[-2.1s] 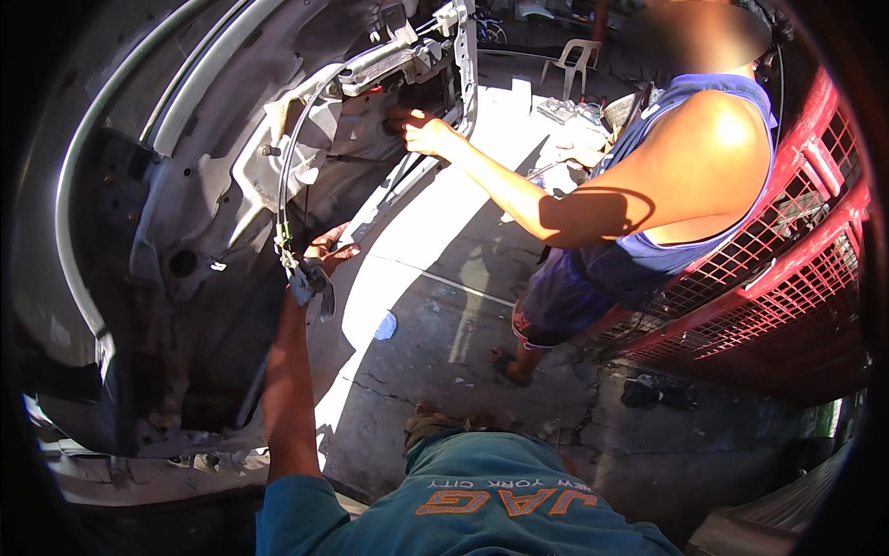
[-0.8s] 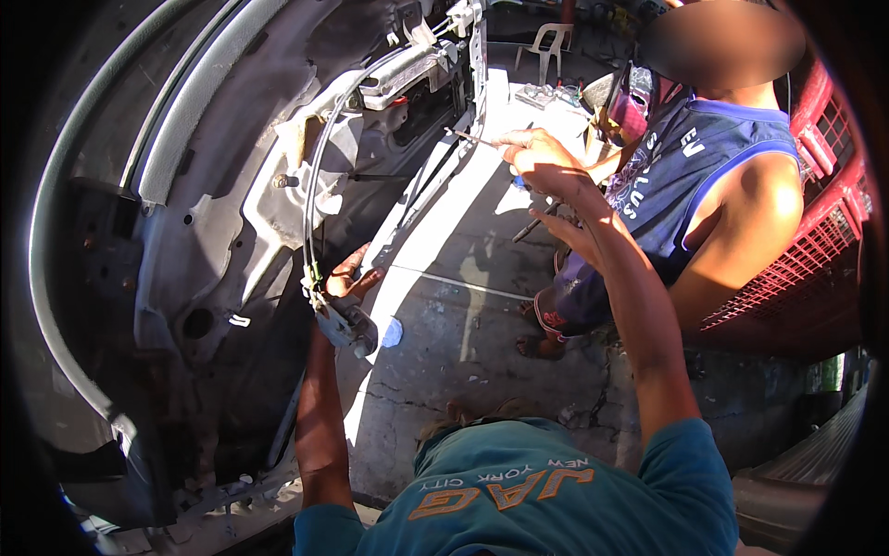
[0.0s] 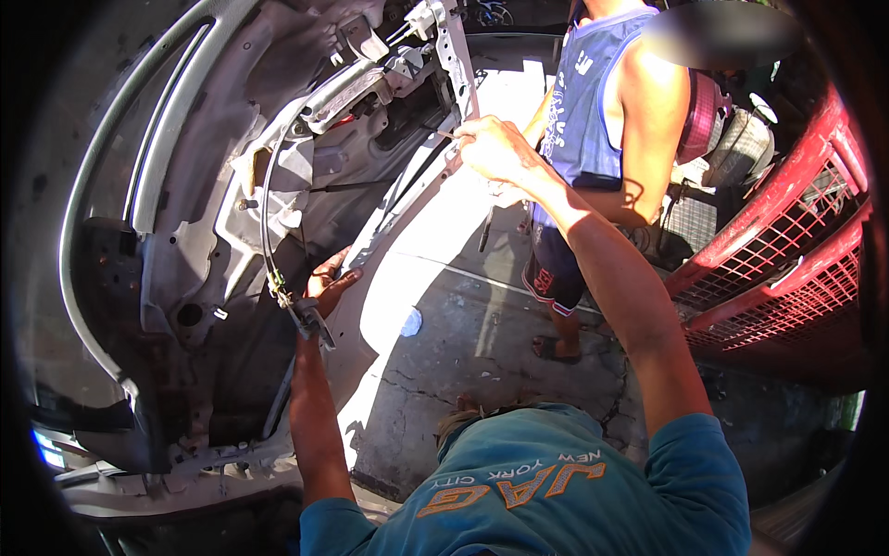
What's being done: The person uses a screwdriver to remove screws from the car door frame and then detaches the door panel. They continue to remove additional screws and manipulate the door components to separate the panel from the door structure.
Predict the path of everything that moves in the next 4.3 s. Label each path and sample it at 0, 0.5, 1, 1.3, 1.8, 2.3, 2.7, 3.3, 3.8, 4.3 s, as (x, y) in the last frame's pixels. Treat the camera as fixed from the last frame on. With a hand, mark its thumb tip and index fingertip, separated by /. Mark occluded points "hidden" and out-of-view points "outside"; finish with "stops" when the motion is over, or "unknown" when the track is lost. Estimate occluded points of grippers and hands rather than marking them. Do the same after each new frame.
right hand: (463, 152)/(466, 156) (470, 144)/(469, 149) (456, 139)/(462, 140) (465, 154)/(474, 159) (448, 176)/(453, 172) (448, 172)/(454, 170) (467, 169)/(477, 182) (456, 159)/(468, 172) stops

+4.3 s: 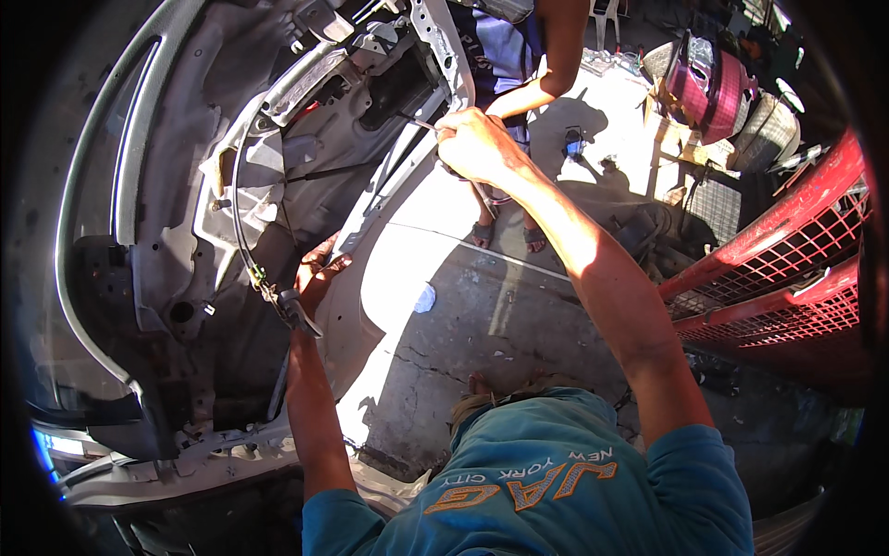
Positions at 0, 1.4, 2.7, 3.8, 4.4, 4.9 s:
long screwdriver: (432, 126) (448, 126) (454, 93) (447, 93) (438, 121) (450, 100)
left hand: (349, 260)/(347, 231) (357, 246)/(350, 231) (312, 283)/(318, 269) (311, 263)/(306, 256) (310, 264)/(303, 256) (322, 256)/(315, 249)
right hand: (440, 149)/(453, 154) (466, 145)/(473, 142) (463, 112)/(474, 92) (464, 104)/(450, 76) (456, 144)/(445, 109) (471, 115)/(459, 91)

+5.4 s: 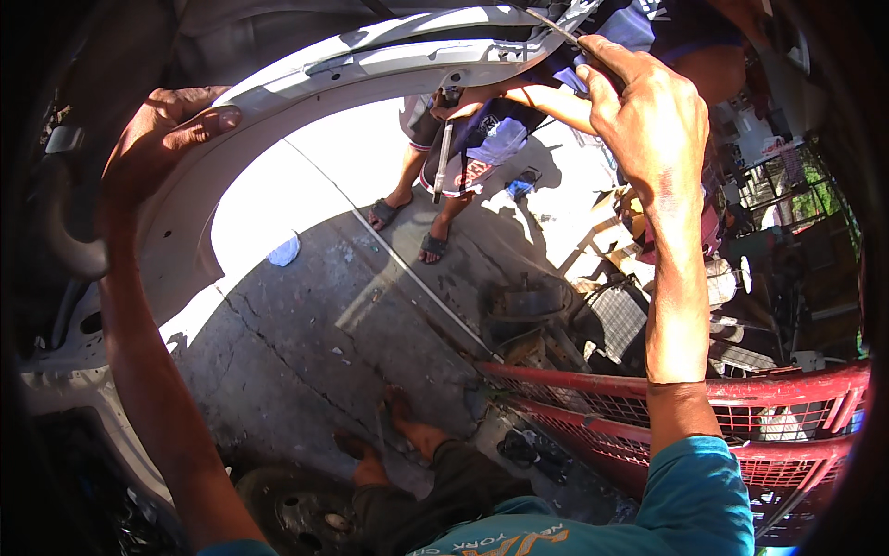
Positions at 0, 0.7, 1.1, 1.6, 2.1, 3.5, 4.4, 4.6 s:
long screwdriver: (576, 40) (572, 35) (557, 41) (547, 41) (552, 46) (529, 29) (526, 28) (514, 33)
left hand: (226, 120)/(216, 115) (220, 138)/(212, 117) (214, 131)/(204, 109) (214, 121)/(198, 102) (231, 110)/(218, 93) (193, 122)/(185, 109) stops
right hand: (588, 70)/(593, 42) (587, 72)/(596, 33) (578, 78)/(576, 44) (567, 76)/(565, 46) (564, 87)/(565, 54) (563, 57)/(548, 38) (558, 49)/(544, 34) (535, 74)/(529, 51)

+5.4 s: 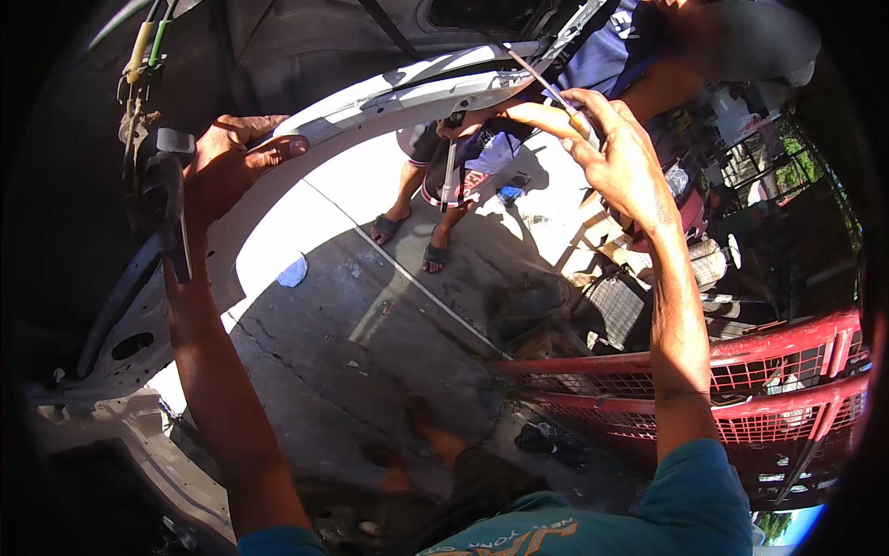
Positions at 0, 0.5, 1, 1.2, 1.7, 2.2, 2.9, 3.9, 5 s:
long screwdriver: (553, 92) (584, 76) (580, 69) (581, 72) (580, 68) (581, 69) (566, 74) (571, 73) (558, 77)
left hand: (260, 136)/(243, 123) (251, 129)/(232, 115) (249, 134)/(231, 118) (253, 132)/(235, 116) (245, 130)/(228, 115) (238, 126)/(221, 111) (258, 124)/(241, 108) (311, 138)/(297, 128) (301, 140)/(277, 117)
right hand: (581, 137)/(580, 94) (601, 85)/(590, 79) (590, 76)/(580, 62) (593, 81)/(583, 66) (593, 76)/(582, 63) (594, 79)/(581, 64) (581, 90)/(576, 72) (588, 87)/(576, 71) (576, 92)/(573, 76)

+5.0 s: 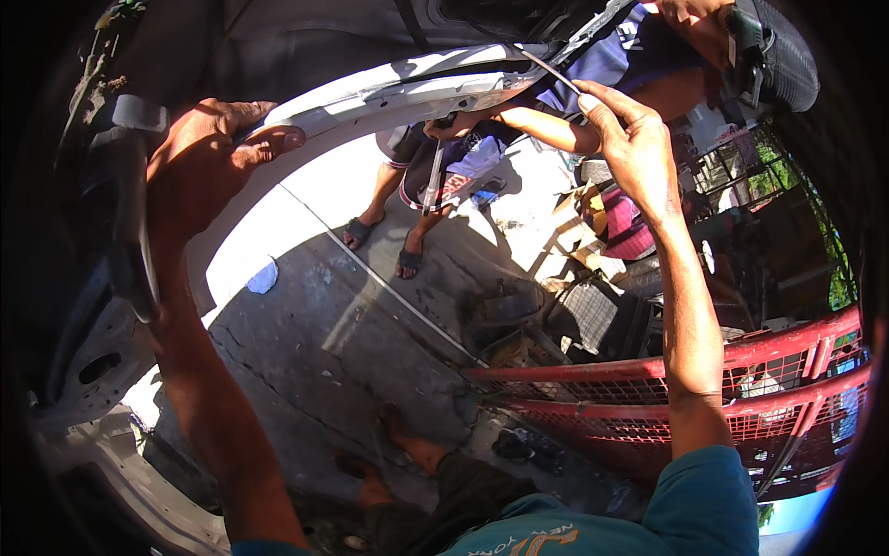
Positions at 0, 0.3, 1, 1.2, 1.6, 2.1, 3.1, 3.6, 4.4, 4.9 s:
long screwdriver: (569, 85) (568, 87) (555, 81) (546, 86) (543, 82) (542, 78) (574, 71) (575, 54) stops
left hand: (282, 137)/(254, 109) (289, 137)/(259, 119) (308, 148)/(245, 119) (376, 134)/(330, 88) (442, 16)/outside (437, 13)/outside (424, 7)/outside (431, 7)/outside (426, 18)/outside (434, 2)/outside
right hand: (589, 103)/(584, 85) (584, 104)/(582, 92) (581, 101)/(566, 89) (562, 103)/(551, 92) (556, 107)/(542, 96) (556, 110)/(550, 107) (584, 104)/(578, 106) (592, 80)/(581, 70) stops

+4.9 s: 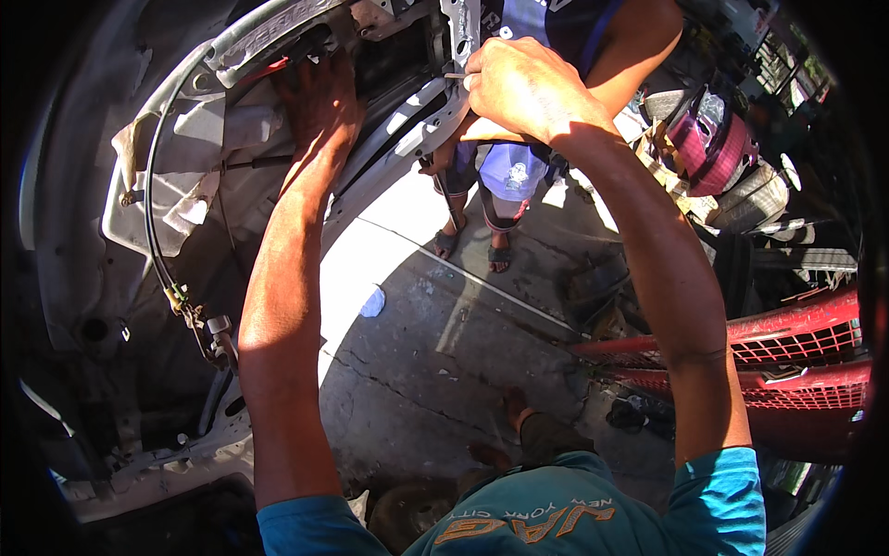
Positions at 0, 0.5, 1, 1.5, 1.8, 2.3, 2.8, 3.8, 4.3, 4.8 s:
left hand: (349, 89)/(340, 44) (349, 94)/(336, 48) (347, 92)/(339, 46) (352, 96)/(337, 43) (365, 92)/(346, 33) (359, 89)/(343, 39) (364, 87)/(346, 35) (346, 93)/(322, 39) stops
right hand: (483, 88)/(486, 79) (477, 88)/(483, 77) (476, 93)/(483, 83) (475, 87)/(483, 77) (479, 92)/(485, 85) (481, 87)/(492, 80) (488, 93)/(499, 90) (470, 105)/(470, 95) (473, 104)/(473, 94) (465, 105)/(471, 100)

